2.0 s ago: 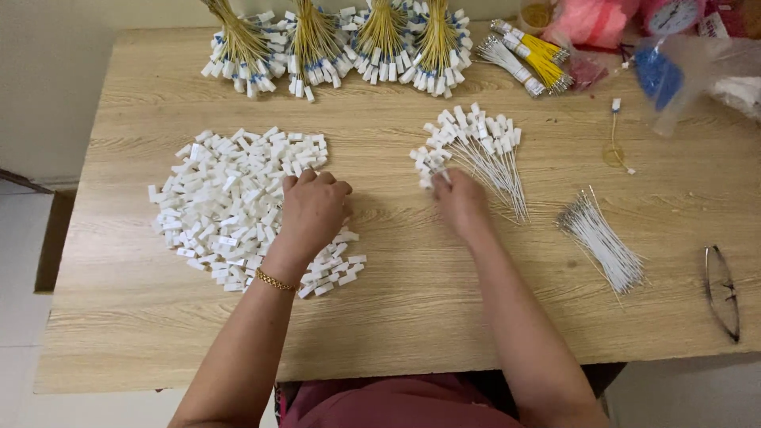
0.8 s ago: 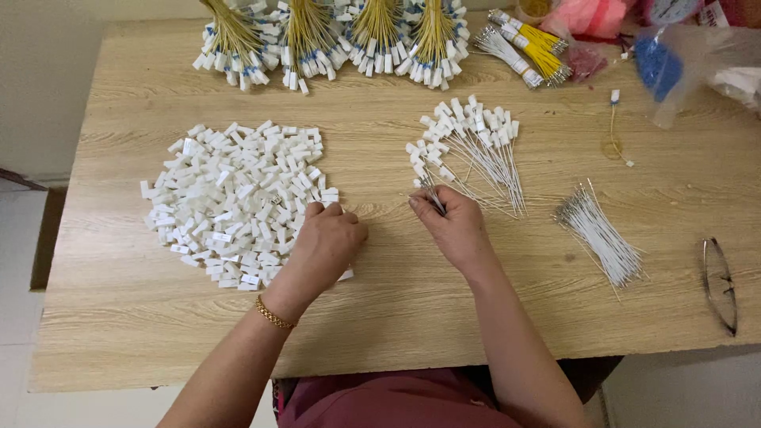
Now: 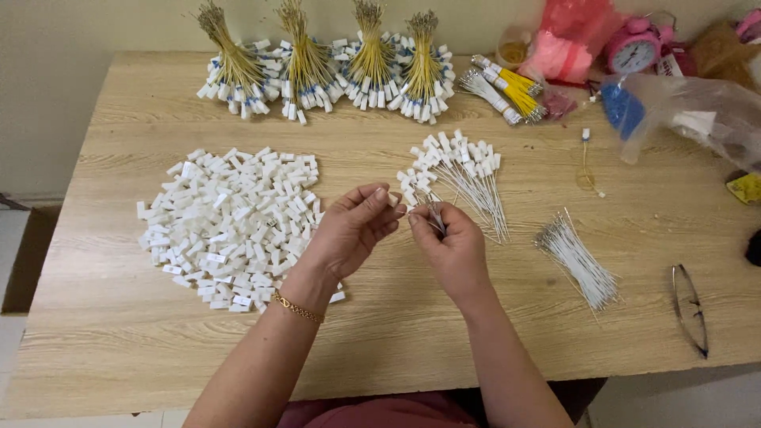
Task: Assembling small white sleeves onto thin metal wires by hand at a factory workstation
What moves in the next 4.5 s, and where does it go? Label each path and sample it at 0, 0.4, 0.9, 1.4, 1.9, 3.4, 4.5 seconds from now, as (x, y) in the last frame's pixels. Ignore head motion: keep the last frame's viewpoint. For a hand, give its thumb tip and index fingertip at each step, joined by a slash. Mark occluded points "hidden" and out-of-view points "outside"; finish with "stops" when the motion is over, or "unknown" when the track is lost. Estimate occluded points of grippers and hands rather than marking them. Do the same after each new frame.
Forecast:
small bunch of thin wires: (436, 219) (428, 218) (424, 220) (421, 220) (423, 211) (429, 221) (426, 226)
left hand: (382, 193)/(387, 188) (384, 194)/(388, 195) (389, 198)/(388, 195) (404, 199)/(397, 198) (390, 208)/(381, 186) (396, 212)/(400, 211) (395, 218)/(398, 208)

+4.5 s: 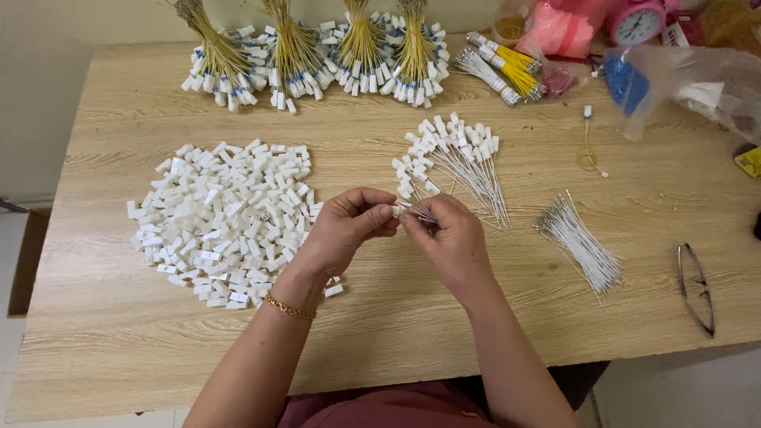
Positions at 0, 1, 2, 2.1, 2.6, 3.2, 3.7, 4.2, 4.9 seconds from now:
small bunch of thin wires: (421, 215) (499, 175) (432, 217) (434, 218) (431, 221) (435, 215) (437, 217) (430, 217) (434, 196)
small white sleeve: (397, 210) (408, 181) (408, 208) (408, 208) (408, 208) hidden hidden hidden hidden
small white sleeve: hidden hidden (351, 270) (351, 270) (368, 257) (394, 198) (395, 201) (398, 203) (404, 208)
left hand: (389, 208)/(392, 198) (411, 193)/(411, 187) (347, 256)/(348, 255) (355, 249)/(356, 242) (368, 265)/(368, 254) (391, 200)/(397, 182) (393, 206)/(398, 188) (397, 205)/(402, 192) (326, 222)/(326, 211)
right hand: (405, 219)/(411, 216) (492, 179)/(483, 178) (414, 218)/(415, 216) (415, 217)/(414, 216) (410, 215)/(408, 219) (421, 214)/(417, 224) (416, 211)/(416, 220) (419, 210)/(417, 216) (431, 199)/(430, 203)

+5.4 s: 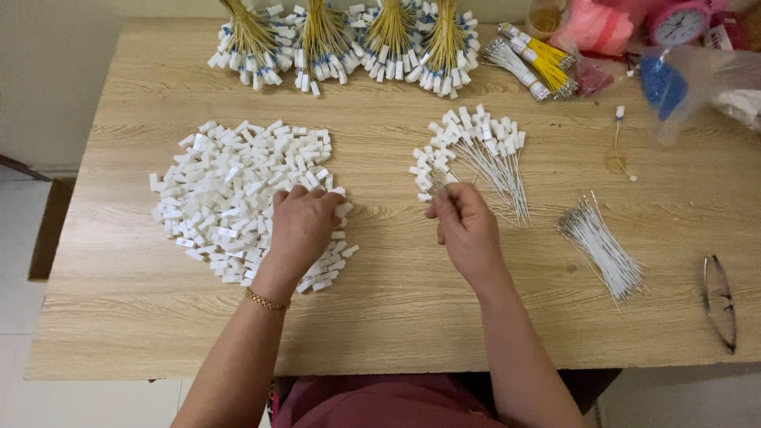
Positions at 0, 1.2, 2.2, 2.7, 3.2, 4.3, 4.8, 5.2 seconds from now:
small bunch of thin wires: (446, 194) (435, 209) (442, 209) (440, 208) (455, 188) (443, 210) stops
small white sleeve: hidden (409, 206) (414, 208) (419, 202) (427, 198) hidden hidden hidden
left hand: (337, 223)/(341, 206) (410, 204)/(414, 200) (410, 205)/(412, 190) (415, 201)/(416, 188) (362, 205)/(358, 192) (405, 178)/(405, 178) (414, 183)/(410, 186) (413, 183)/(408, 185)
right hand: (439, 195)/(437, 198) (419, 209)/(417, 207) (422, 212)/(425, 214) (427, 206)/(431, 220) (450, 187)/(448, 192) (430, 210)/(429, 211) stops

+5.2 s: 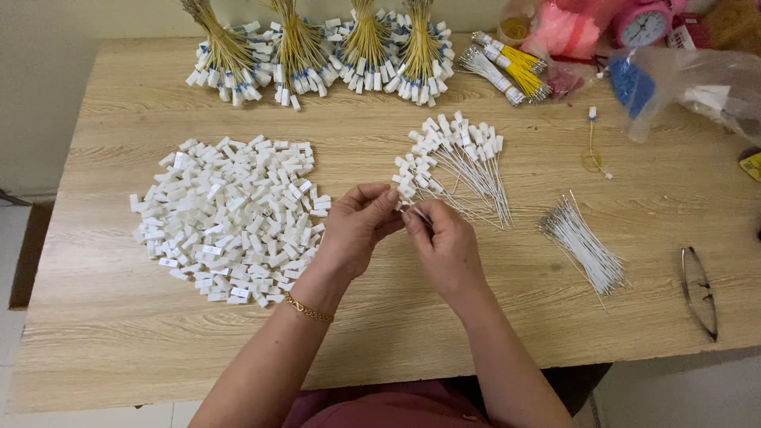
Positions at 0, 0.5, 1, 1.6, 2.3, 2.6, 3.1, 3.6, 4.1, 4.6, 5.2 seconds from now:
small bunch of thin wires: (421, 218) (414, 216) (440, 193) (427, 209) (419, 221) (420, 221) (420, 217) (423, 204) (426, 195) (415, 209) (418, 206)
small white sleeve: hidden hidden hidden hidden (384, 210) (391, 214) (394, 206) (400, 199) (407, 208) hidden hidden
small white sleeve: hidden hidden hidden hidden hidden hidden hidden hidden hidden (348, 206) (387, 183)
left hand: (393, 190)/(389, 192) (401, 197)/(393, 198) (343, 242)/(339, 232) (368, 231)/(368, 225) (379, 194)/(386, 200) (387, 195)/(389, 204) (391, 187)/(393, 197) (387, 190)/(387, 185) (332, 211)/(322, 200) (347, 212)/(344, 206) (386, 186)/(386, 176)
right hand: (409, 213)/(410, 216) (408, 217)/(410, 220) (440, 197)/(433, 192) (409, 208)/(409, 206) (407, 220)/(407, 220) (401, 222)/(404, 222) (408, 214)/(410, 218) (416, 206)/(419, 214) (423, 202)/(421, 187) (404, 211)/(402, 207) (416, 205)/(411, 209)

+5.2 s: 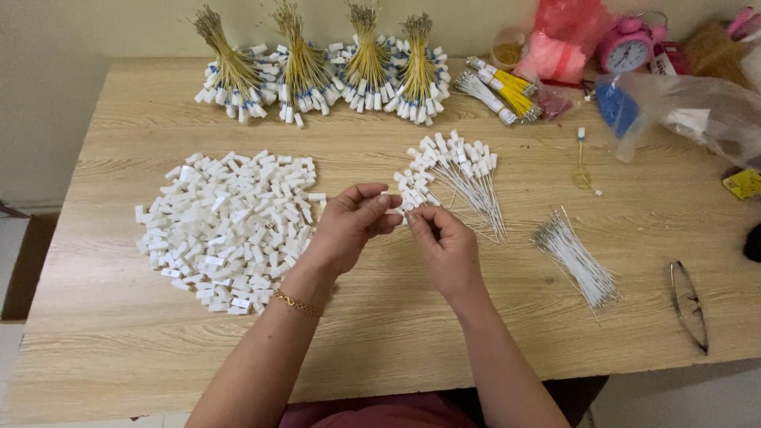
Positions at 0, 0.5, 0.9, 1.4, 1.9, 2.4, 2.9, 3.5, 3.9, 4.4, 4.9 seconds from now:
small bunch of thin wires: hidden hidden hidden hidden hidden hidden (555, 245) (589, 228) (597, 221) (622, 211) (511, 211)
small white sleeve: (386, 196) (398, 201) (403, 207) (408, 206) hidden hidden hidden hidden hidden hidden hidden
left hand: (386, 199)/(386, 190) (389, 192)/(394, 183) (394, 197)/(396, 190) (398, 197)/(399, 196) (427, 229)/(423, 192) (437, 198)/(430, 161) (539, 300)/(561, 257) (571, 322)/(577, 262) (578, 320)/(584, 257) (572, 247)/(573, 208) (490, 204)/(489, 175)
right hand: (414, 217)/(409, 220) (410, 216)/(413, 216) (412, 216)/(412, 218) (417, 214)/(419, 214) (450, 199)/(456, 199) (551, 232)/(566, 222) (563, 248)/(566, 248) (597, 231)/(593, 231) (601, 231)/(592, 231) (636, 228)/(618, 230) (516, 221)/(504, 221)

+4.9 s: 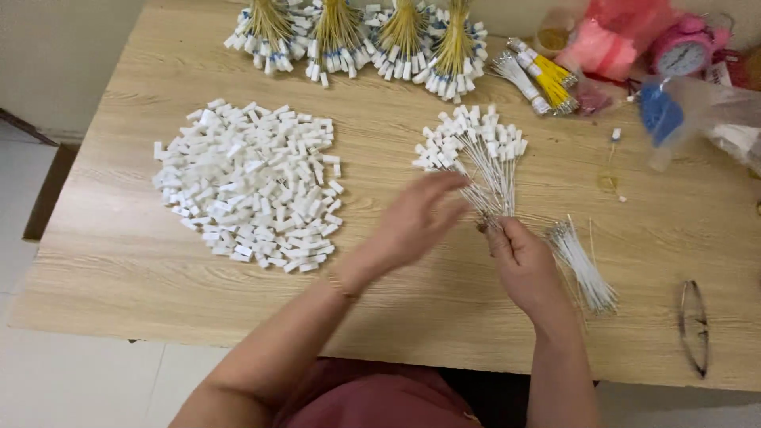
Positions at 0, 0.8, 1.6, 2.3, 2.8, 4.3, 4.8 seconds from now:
small bunch of thin wires: (490, 221) (419, 229) (428, 231) (429, 228) (423, 224) (446, 214) (428, 222)
left hand: (468, 211)/(472, 182) (323, 210)/(318, 209) (382, 195)/(401, 199) (380, 193)/(402, 196) (385, 196)/(404, 201) (310, 192)/(304, 181) (312, 188)/(311, 190)
right hand: (494, 231)/(483, 230) (404, 226)/(405, 254) (408, 225)/(410, 231) (405, 224)/(412, 230) (411, 219)/(410, 226) (426, 212)/(426, 216) (416, 219)/(411, 224)

